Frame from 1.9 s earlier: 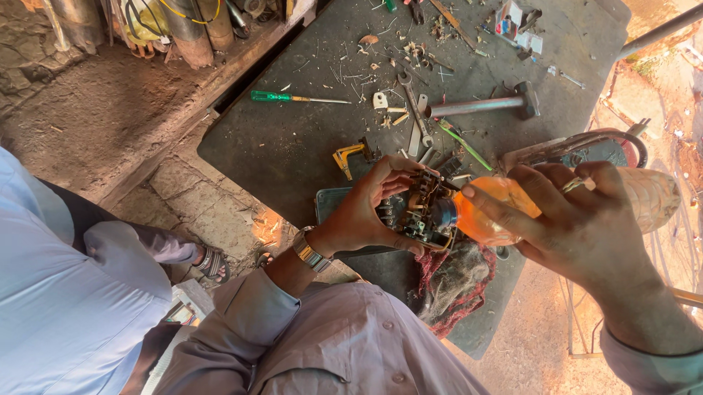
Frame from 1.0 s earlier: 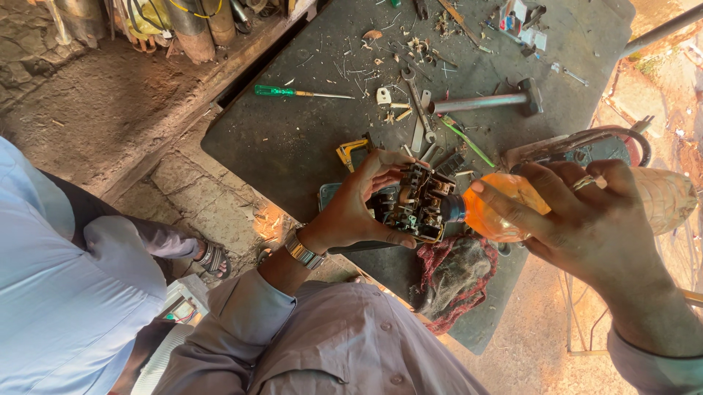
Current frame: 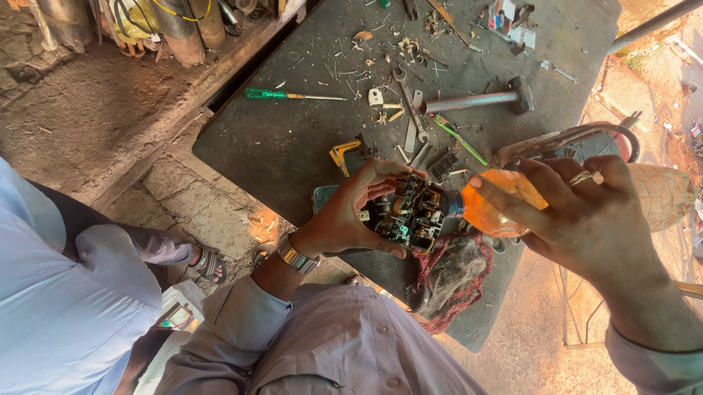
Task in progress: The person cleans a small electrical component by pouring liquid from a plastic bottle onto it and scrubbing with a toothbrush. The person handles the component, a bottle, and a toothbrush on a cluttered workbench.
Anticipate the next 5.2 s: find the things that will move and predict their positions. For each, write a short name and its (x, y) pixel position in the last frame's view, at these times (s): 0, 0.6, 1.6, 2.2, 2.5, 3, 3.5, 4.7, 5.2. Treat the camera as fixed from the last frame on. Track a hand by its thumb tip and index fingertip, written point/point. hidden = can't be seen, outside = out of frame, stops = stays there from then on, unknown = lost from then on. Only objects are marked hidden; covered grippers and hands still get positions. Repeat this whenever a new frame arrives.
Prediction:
plastic bottle with blue cap: (529, 195) (535, 193) (528, 196) (521, 211) (518, 217) (523, 207) (532, 202) (529, 197) (523, 197)
black and teal electrical component: (412, 213) (412, 218) (414, 227) (405, 208) (406, 209) (410, 217) (415, 228) (424, 227) (424, 230)
left hand: (401, 257)/(406, 170) (400, 262)/(407, 178) (403, 269)/(419, 189) (419, 248)/(422, 174) (421, 253)/(425, 177) (422, 261)/(431, 186) (424, 272)/(439, 197) (431, 265)/(442, 195) (431, 267)/(439, 198)
right hand: (524, 211)/(479, 181) (534, 211)/(485, 176) (514, 213)/(478, 182) (509, 230)/(471, 200) (504, 226)/(464, 205) (508, 224)/(475, 196) (521, 222)/(489, 190) (521, 221)/(480, 183) (515, 216)/(476, 182)

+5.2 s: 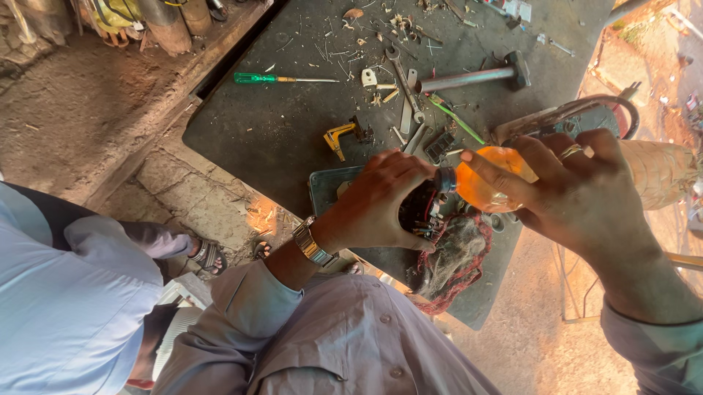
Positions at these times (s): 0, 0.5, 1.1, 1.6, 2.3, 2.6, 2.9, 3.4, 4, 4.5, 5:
plastic bottle with blue cap: (524, 172) (506, 181) (498, 191) (496, 190) (480, 174) (471, 184) stops
black and teal electrical component: (422, 211) (415, 196) (408, 184) (406, 185) (392, 173) (389, 173) (391, 170) (396, 168) (396, 167) (399, 167) (420, 175)
green toothbrush: (458, 121) (458, 121) (458, 121) (458, 121) (458, 121) (458, 121) (458, 121) (459, 112) (503, 62) (562, 77) (436, 217)
left hand: (431, 248)/(437, 177) (429, 238)/(432, 166) (418, 198)/(407, 154) (414, 196)/(403, 157) (401, 187)/(393, 151) (396, 185)/(385, 152) (400, 182)/(386, 149) (407, 178)/(390, 145) (410, 179)/(387, 145) (411, 180)/(393, 145) (431, 184)/(415, 154)
right hand: (516, 192)/(475, 158) (509, 196)/(475, 166) (500, 206)/(480, 175) (498, 204)/(470, 168) (468, 178)/(535, 132) (466, 185)/(531, 153) (480, 205)/(535, 158) (468, 132)/(469, 105) (484, 90)/(482, 90) (563, 105)/(553, 90) (449, 238)/(441, 212)

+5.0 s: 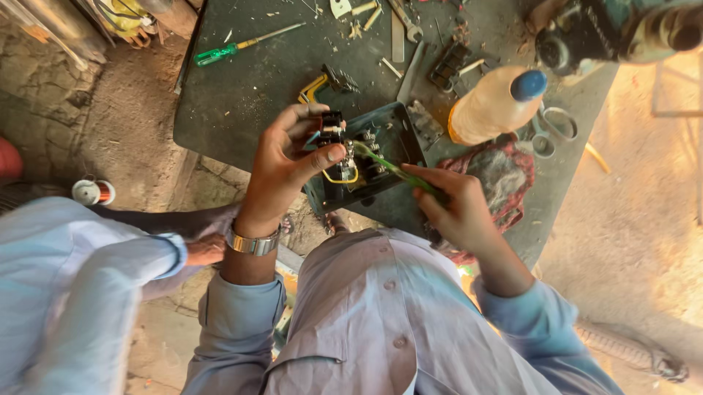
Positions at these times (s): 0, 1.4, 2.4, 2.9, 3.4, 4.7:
black and teal electrical component: (333, 140) (370, 128) (370, 124) (374, 127) (357, 122) (342, 172)
left hand: (340, 151)/(329, 112) (394, 130)/(368, 105) (394, 124)/(365, 99) (405, 132)/(368, 105) (376, 125)/(352, 104) (301, 132)/(366, 140)

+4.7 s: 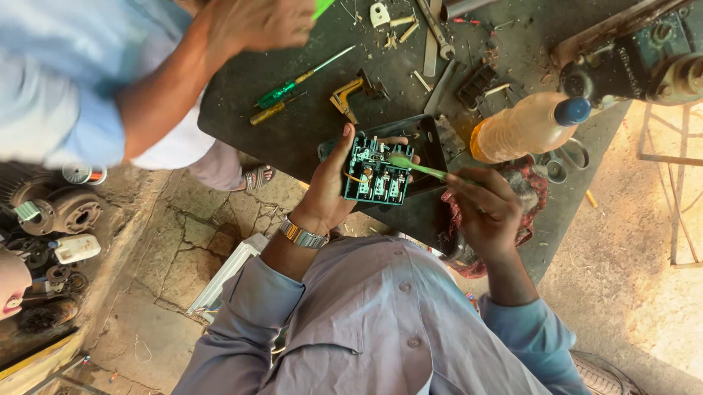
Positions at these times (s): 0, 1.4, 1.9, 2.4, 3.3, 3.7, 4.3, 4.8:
black and teal electrical component: (378, 170) (378, 172) (386, 186) (397, 194) (400, 194) (403, 187) stops
green toothbrush: (423, 169) (439, 177) (429, 176) (414, 173) (421, 174) (416, 184) (439, 180) (425, 181)
left hand: (343, 125)/(404, 140) (343, 128)/(401, 137) (359, 143)/(397, 146) (374, 143)/(425, 157) (378, 148)/(427, 158) (375, 142)/(425, 149) (370, 141)/(418, 145) (371, 140)/(418, 146)
right hand: (452, 186)/(451, 175) (463, 195)/(463, 185) (455, 186)/(449, 176) (447, 185)/(444, 177) (460, 187)/(454, 175) (461, 196)/(453, 184) (468, 186)/(462, 177) (467, 191)/(462, 181)

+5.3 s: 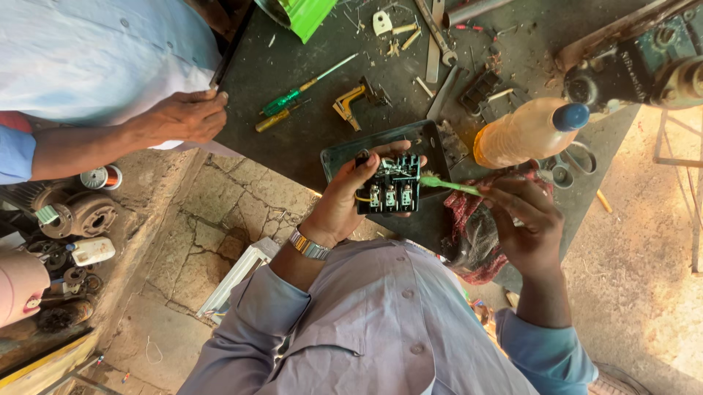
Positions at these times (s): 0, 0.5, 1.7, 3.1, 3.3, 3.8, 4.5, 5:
black and teal electrical component: (389, 183) (392, 176) (373, 159) (362, 163) (371, 165) (363, 165) (361, 166) (352, 169)
green toothbrush: (457, 187) (424, 202) (401, 215) (411, 205) (393, 197) (400, 193) (394, 201) (415, 198)
left hand: (372, 156)/(405, 142) (377, 150)/(407, 142) (331, 143)/(370, 120) (315, 149)/(357, 118) (322, 151)/(363, 119) (312, 150)/(355, 119) (318, 151)/(355, 124) (306, 154)/(347, 127)
right hand: (484, 197)/(482, 187) (459, 208)/(459, 199) (418, 237)/(413, 212) (427, 229)/(425, 207) (410, 230)/(410, 207) (421, 225)/(419, 202) (424, 218)/(417, 203) (444, 220)/(440, 202)

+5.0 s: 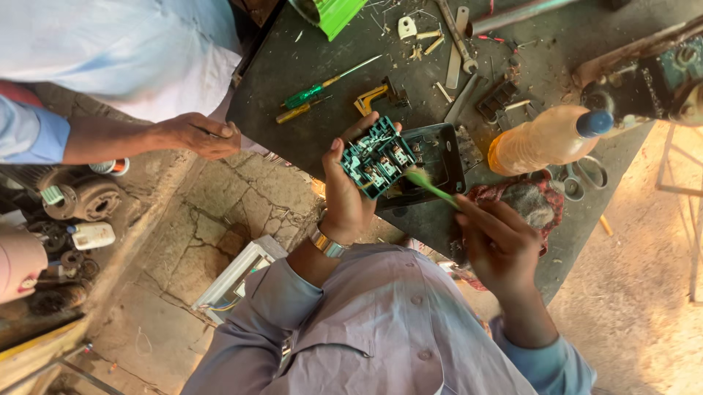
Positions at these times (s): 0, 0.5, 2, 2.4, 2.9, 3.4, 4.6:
black and teal electrical component: (377, 158) (388, 168) (401, 188) (410, 184) (402, 182) (406, 172) (387, 152)
green toothbrush: (437, 191) (435, 176) (459, 180) (428, 191) (441, 184) (457, 171) (419, 193)
left hand: (334, 139)/(375, 118) (341, 145)/(387, 126) (410, 194)/(432, 156) (418, 207)/(442, 164) (412, 191)/(435, 159) (409, 174)/(427, 148) (372, 133)/(383, 124)
right hand: (464, 214)/(462, 195) (458, 199)/(457, 179) (488, 188)/(477, 173) (472, 189)/(451, 175) (481, 193)/(466, 174) (431, 204)/(438, 167) (444, 194)/(443, 189)

